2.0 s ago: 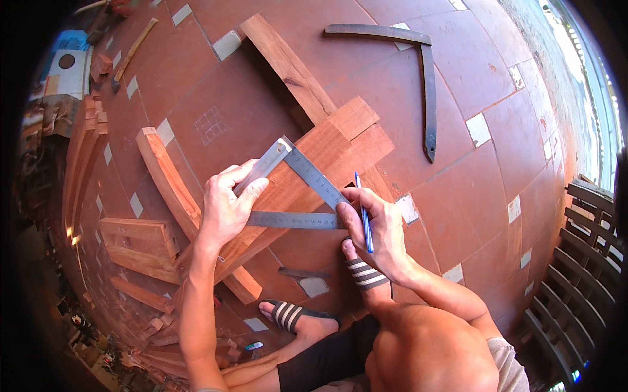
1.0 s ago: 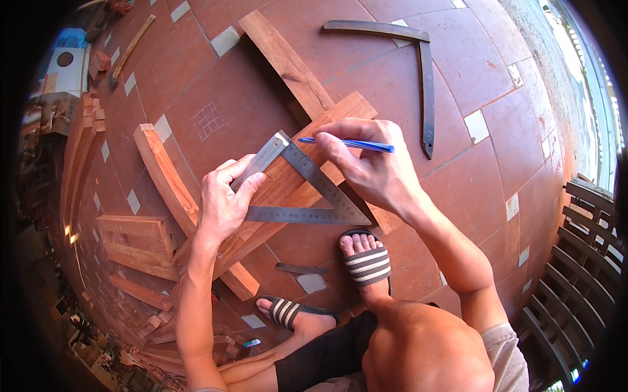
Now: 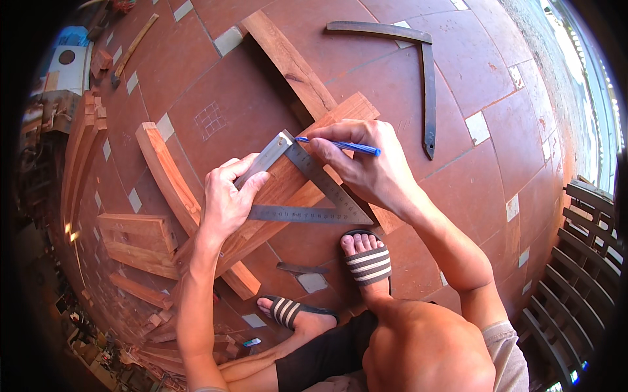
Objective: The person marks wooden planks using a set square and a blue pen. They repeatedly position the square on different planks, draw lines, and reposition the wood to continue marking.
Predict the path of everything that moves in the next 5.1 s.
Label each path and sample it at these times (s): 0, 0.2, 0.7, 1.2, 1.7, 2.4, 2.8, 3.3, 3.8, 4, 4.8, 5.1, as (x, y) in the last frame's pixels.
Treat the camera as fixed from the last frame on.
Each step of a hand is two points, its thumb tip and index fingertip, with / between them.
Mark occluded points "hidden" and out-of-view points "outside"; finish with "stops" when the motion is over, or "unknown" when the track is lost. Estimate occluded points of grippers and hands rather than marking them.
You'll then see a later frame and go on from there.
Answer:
metal triangular set square: (293, 185) (294, 186) (294, 182) (304, 168) (310, 160) (309, 160) (309, 160) (313, 159) (313, 160) (314, 160) (298, 163) (168, 188)
blue pen: (341, 145) (360, 171) (350, 157) (404, 163) (409, 156) (398, 129) (385, 122) (377, 133) (365, 116) (394, 145) (390, 117) (292, 160)
short wooden plank with chalk marks: (273, 195) (273, 195) (273, 195) (273, 195) (273, 195) (273, 195) (273, 195) (273, 195) (273, 195) (273, 195) (273, 195) (231, 220)
left hand: (265, 175)/(260, 155) (266, 174)/(258, 155) (265, 170)/(257, 150) (277, 155)/(270, 136) (283, 148)/(277, 127) (282, 149)/(276, 128) (282, 149)/(277, 129) (286, 147)/(280, 128) (284, 148)/(278, 129) (286, 146)/(280, 127) (264, 152)/(263, 135) (145, 200)/(155, 190)
right hand: (317, 144)/(315, 139) (338, 169)/(337, 163) (326, 156)/(324, 149) (384, 158)/(381, 156) (391, 149)/(387, 148) (376, 121)/(372, 119) (362, 114)/(357, 113) (356, 129)/(352, 125) (349, 116)/(344, 112) (368, 139)/(365, 134) (360, 122)/(354, 94) (305, 187)/(270, 148)

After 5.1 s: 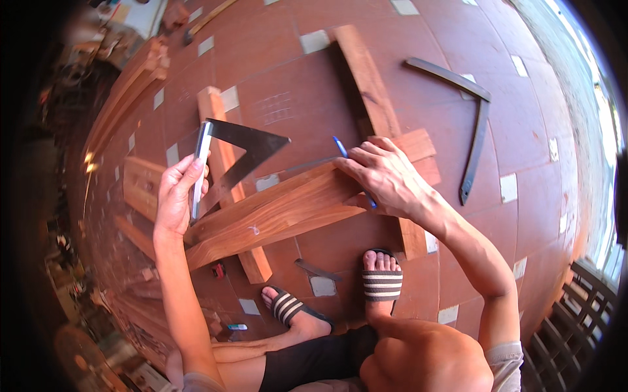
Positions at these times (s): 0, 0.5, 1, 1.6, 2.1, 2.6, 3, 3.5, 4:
metal triangular set square: (228, 157) (203, 172) (174, 167) (270, 223) (308, 216) (307, 211) stops
blue pen: (354, 172) (337, 195) (347, 199) (374, 218) (435, 198) (443, 185) (440, 188) (441, 181) (440, 173)
short wooden plank with chalk marks: (275, 208) (301, 210) (289, 213) (295, 225) (300, 223) stops
left hand: (202, 159)/(212, 154) (156, 199)/(167, 185) (134, 200)/(152, 175) (266, 258)/(269, 243) (326, 245)/(334, 241) (336, 251)/(341, 228) stops
right hand: (357, 199)/(340, 155) (346, 212)/(330, 198) (345, 219)/(332, 198) (373, 232)/(365, 223) (425, 189)/(426, 172) (414, 184)/(417, 186) (405, 191)/(408, 191) (399, 182)/(413, 193) (400, 174)/(413, 190)

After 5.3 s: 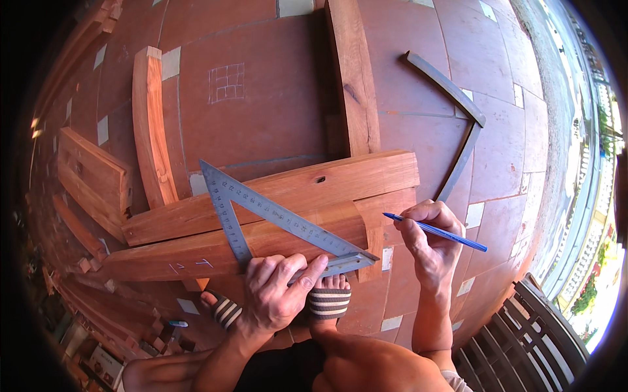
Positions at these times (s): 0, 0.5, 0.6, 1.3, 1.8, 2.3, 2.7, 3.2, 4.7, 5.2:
metal triangular set square: (270, 227) (273, 230) (272, 229) (270, 225) (269, 224) (270, 223) (275, 228) (275, 227) (93, 225) (194, 209)
blue pen: (435, 231) (437, 233) (432, 237) (383, 246) (381, 246) (380, 241) (404, 251) (417, 259) (235, 186) (305, 214)
short wooden plank with chalk marks: (240, 248) (240, 248) (240, 248) (240, 248) (240, 248) (240, 248) (240, 248) (240, 248) (218, 226) (267, 225)
left hand: (312, 274)/(323, 259) (308, 273)/(323, 258) (308, 274)/(323, 258) (321, 279)/(323, 261) (325, 282)/(324, 261) (315, 275)/(323, 256) (310, 273)/(327, 254) (309, 273)/(325, 254) (48, 222)/(50, 195) (156, 149)/(166, 123)
right hand: (403, 219)/(407, 222) (408, 222)/(412, 222) (401, 227)/(405, 225) (346, 239)/(353, 232) (345, 241)/(352, 234) (345, 236)/(348, 231) (371, 248)/(375, 243) (389, 257)/(390, 253) (249, 213)/(237, 195) (299, 221)/(290, 192)

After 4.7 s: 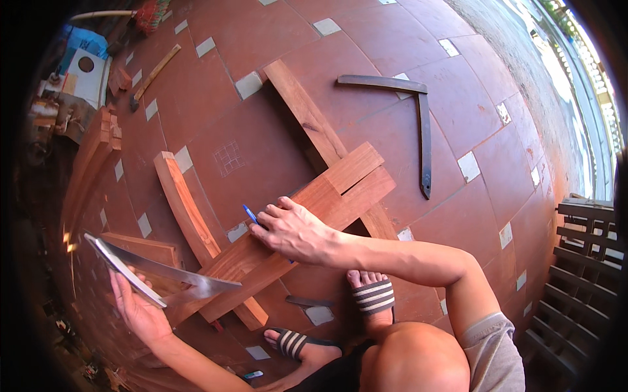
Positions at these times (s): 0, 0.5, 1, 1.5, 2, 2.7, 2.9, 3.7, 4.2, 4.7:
metal triangular set square: (157, 277) (232, 241) (307, 217) (314, 210) stops
blue pen: (257, 221) (306, 216) (385, 199) (401, 199) (403, 199) (378, 169) (376, 169) (379, 208) (377, 160) (373, 216)
short wooden plank with chalk marks: (253, 253) (279, 230) (303, 206) stops
left hand: (117, 275)/(115, 261) (195, 206)/(196, 192) (303, 186)/(300, 167) (309, 179)/(304, 160) stops
right hand: (273, 238)/(261, 228) (305, 224)/(287, 203) (367, 199)/(372, 174) (383, 194)/(387, 174) (388, 194)/(389, 172) (361, 157)/(357, 149) (359, 157)/(355, 149) (359, 198)/(358, 191) (358, 150)/(355, 147) (358, 210)/(356, 203)

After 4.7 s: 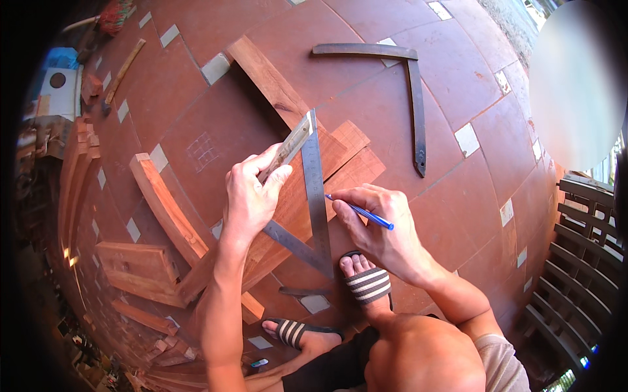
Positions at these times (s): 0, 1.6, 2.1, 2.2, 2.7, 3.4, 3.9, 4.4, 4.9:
metal triangular set square: (299, 198) (391, 124) stops
blue pen: (359, 211) (443, 130) (389, 165) (387, 161) (398, 164) (400, 175) (392, 183) (385, 183) (384, 184)
short wooden plank with chalk marks: (282, 211) (255, 264) (258, 265) (258, 264) (252, 272) (163, 310) (173, 302) (168, 299) (160, 310)
left hand: (287, 166)/(278, 144) (256, 268)/(253, 247) (271, 282)/(245, 254) (271, 282)/(243, 250) (261, 285)/(234, 266) (149, 303)/(154, 315) (157, 297)/(163, 313) (168, 292)/(169, 309) (209, 304)/(199, 317)
right hand: (341, 205)/(339, 195) (434, 100)/(428, 82) (355, 192)/(355, 140) (358, 193)/(356, 139) (364, 171)/(363, 126) (371, 163)/(376, 136) (374, 192)/(372, 168) (362, 185)/(355, 161) (349, 179)/(346, 153)

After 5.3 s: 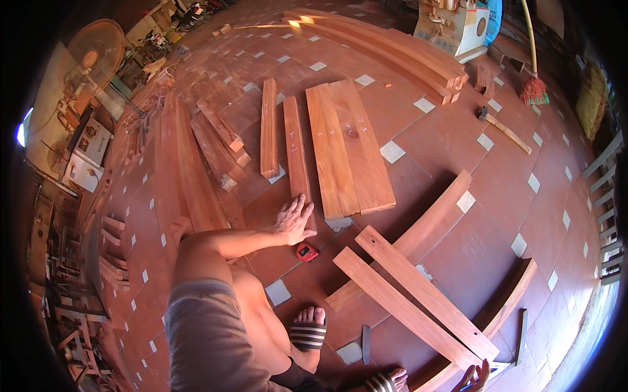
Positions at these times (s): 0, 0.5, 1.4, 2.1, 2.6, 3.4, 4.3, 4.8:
blue pen: (471, 382) hidden hidden hidden hidden (466, 371) outside (463, 391)
short wooden plank with chalk marks: (297, 165) (282, 130) (281, 126) (275, 122) (274, 122) (276, 113) (328, 149) (328, 149)
plain curved wooden plank: (404, 309) (404, 309) (404, 309) (404, 309) (404, 309) (404, 309) (427, 328) (407, 335)
left hand: (314, 232)/(310, 201) (292, 184)/(288, 160) (277, 179)/(269, 171) (271, 177)/(267, 160) (272, 171)/(261, 154) (285, 150)/(262, 143) (379, 310)/(409, 293) (366, 319)/(390, 310)
right hand: (471, 365)/(486, 360) (468, 361)/(483, 357) (464, 354)/(478, 349) (460, 354)/(475, 349) (458, 350)/(473, 345) (457, 362)/(472, 356) (471, 387)/(479, 388) (455, 384)/(473, 383)

